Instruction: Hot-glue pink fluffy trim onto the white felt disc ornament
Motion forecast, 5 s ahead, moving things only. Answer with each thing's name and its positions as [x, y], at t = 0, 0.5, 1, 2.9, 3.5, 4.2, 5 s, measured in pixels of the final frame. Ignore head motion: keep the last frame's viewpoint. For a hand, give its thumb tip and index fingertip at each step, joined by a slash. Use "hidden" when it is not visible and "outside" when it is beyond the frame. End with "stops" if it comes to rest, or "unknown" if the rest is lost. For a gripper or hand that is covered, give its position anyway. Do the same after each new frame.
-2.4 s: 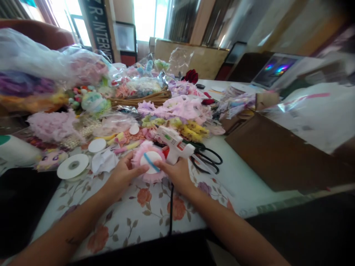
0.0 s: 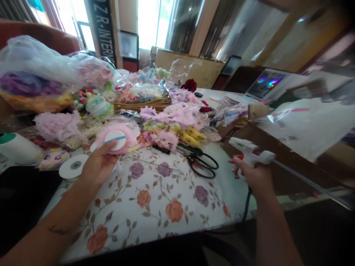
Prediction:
white felt disc ornament with pink frill and blue strip: [115, 139] [122, 142] [143, 168] [145, 172] [145, 171] [144, 175] [130, 151]
white hot glue gun: [250, 154] [242, 154] [236, 154] stops
long pink and peach fluffy trim: [154, 139] [154, 139] [154, 139] [154, 139] [154, 139] [156, 135] [168, 143]
small pale pink fluffy ornament: [169, 140] [169, 140] [169, 140] hidden [189, 115] stops
left hand: [117, 141]/[112, 135] [122, 145]/[120, 137] [145, 169]/[148, 160] [146, 174]/[150, 167] [145, 172]/[148, 167] [144, 177]/[150, 169] [129, 150]/[131, 145]

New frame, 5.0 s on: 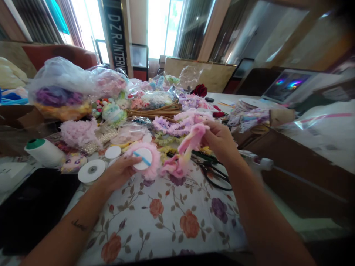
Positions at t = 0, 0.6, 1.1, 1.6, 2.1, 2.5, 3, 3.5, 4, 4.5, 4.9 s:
long pink and peach fluffy trim: [184, 153] [186, 159] [186, 162] [184, 154] [197, 158] [196, 158] [184, 163] [190, 165] [192, 161] [194, 158] [190, 159]
left hand: [141, 157]/[143, 152] [137, 155]/[132, 146] [171, 157]/[170, 161] [167, 135]/[164, 137] [180, 169]/[189, 159] [186, 162]/[188, 164] [168, 149]/[164, 150] [165, 151]/[162, 145] [179, 165]/[176, 167] [156, 146]/[157, 146] [155, 143]/[149, 146]
right hand: [196, 129]/[194, 134] [204, 140]/[199, 139] [193, 152]/[189, 143] [183, 157]/[188, 164] [196, 143]/[195, 150] [194, 143]/[194, 150] [178, 158]/[175, 147] [191, 145]/[191, 154] [195, 144]/[194, 149] [175, 165]/[171, 149] [177, 159]/[180, 164]

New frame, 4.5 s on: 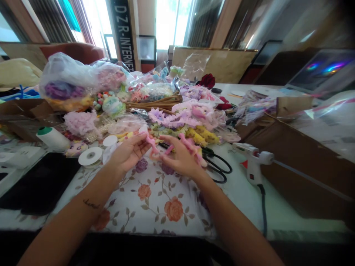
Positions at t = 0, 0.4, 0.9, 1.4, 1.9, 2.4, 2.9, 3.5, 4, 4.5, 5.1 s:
white felt disc ornament with pink frill and blue strip: [129, 150] [129, 150] [129, 150] [129, 150] [129, 150] [129, 150] [129, 150] [129, 151] [135, 155] [140, 147] [149, 157]
long pink and peach fluffy trim: [180, 146] [175, 146] [176, 145] [192, 157] [187, 154] [187, 155] [188, 153] [189, 153] stops
left hand: [146, 135]/[145, 134] [142, 131]/[137, 133] [139, 148]/[138, 147] [142, 173]/[143, 176] [135, 158]/[135, 158] [142, 173]/[145, 174] [132, 161]/[134, 163] [131, 150]/[123, 141] [140, 154]/[133, 144] [145, 149]/[137, 133] [149, 160]/[152, 149]
right hand: [163, 153]/[161, 138] [164, 147]/[168, 153] [184, 142]/[176, 136] [200, 169]/[194, 162] [163, 169]/[160, 173] [192, 167]/[184, 157] [166, 174]/[166, 179] [158, 164]/[158, 168] [155, 164]/[153, 164] [150, 161]/[156, 141] [151, 158]/[154, 151]

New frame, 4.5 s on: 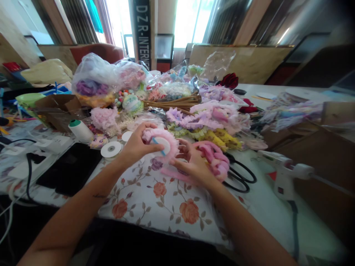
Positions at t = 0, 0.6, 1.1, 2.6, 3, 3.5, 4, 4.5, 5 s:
white felt disc ornament with pink frill and blue strip: [161, 146] [168, 156] [165, 155] [164, 155] [163, 154] [153, 145] [156, 148] [159, 151] [149, 140]
left hand: [165, 148]/[156, 131] [168, 159]/[171, 148] [165, 159]/[166, 144] [161, 156]/[166, 145] [160, 157]/[165, 144] [154, 147]/[151, 133] [158, 150]/[157, 138] [160, 153]/[158, 138] [150, 141]/[146, 129]
right hand: [169, 160]/[174, 141] [170, 158]/[171, 151] [165, 160]/[172, 147] [162, 149]/[161, 149] [162, 149]/[160, 151] [140, 195]/[139, 199] [172, 149]/[173, 144] [179, 143]/[176, 148] [305, 187]/[311, 185]

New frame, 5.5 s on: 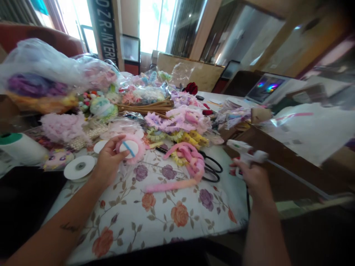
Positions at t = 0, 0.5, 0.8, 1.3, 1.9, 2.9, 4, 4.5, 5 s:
white hot glue gun: [246, 155] [165, 150] [167, 155] [168, 157] stops
left hand: [132, 150]/[125, 136] [131, 151]/[132, 138] [131, 152]/[134, 140] [131, 154]/[136, 143] [131, 154]/[137, 144] [131, 153]/[135, 143] stops
right hand: [232, 159]/[233, 162] [159, 165]/[159, 169] [160, 167]/[156, 166] [158, 165]/[155, 176] [157, 168]/[157, 181] [157, 166]/[155, 176] [157, 168]/[158, 180] stops

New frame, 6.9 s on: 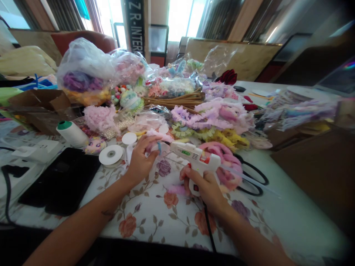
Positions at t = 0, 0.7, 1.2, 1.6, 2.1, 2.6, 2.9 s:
left hand: [158, 149]/[161, 138] [157, 148]/[158, 136] [158, 148]/[159, 136] [157, 148]/[157, 135] [157, 148]/[157, 135] [156, 147]/[156, 134] [155, 147]/[153, 133]

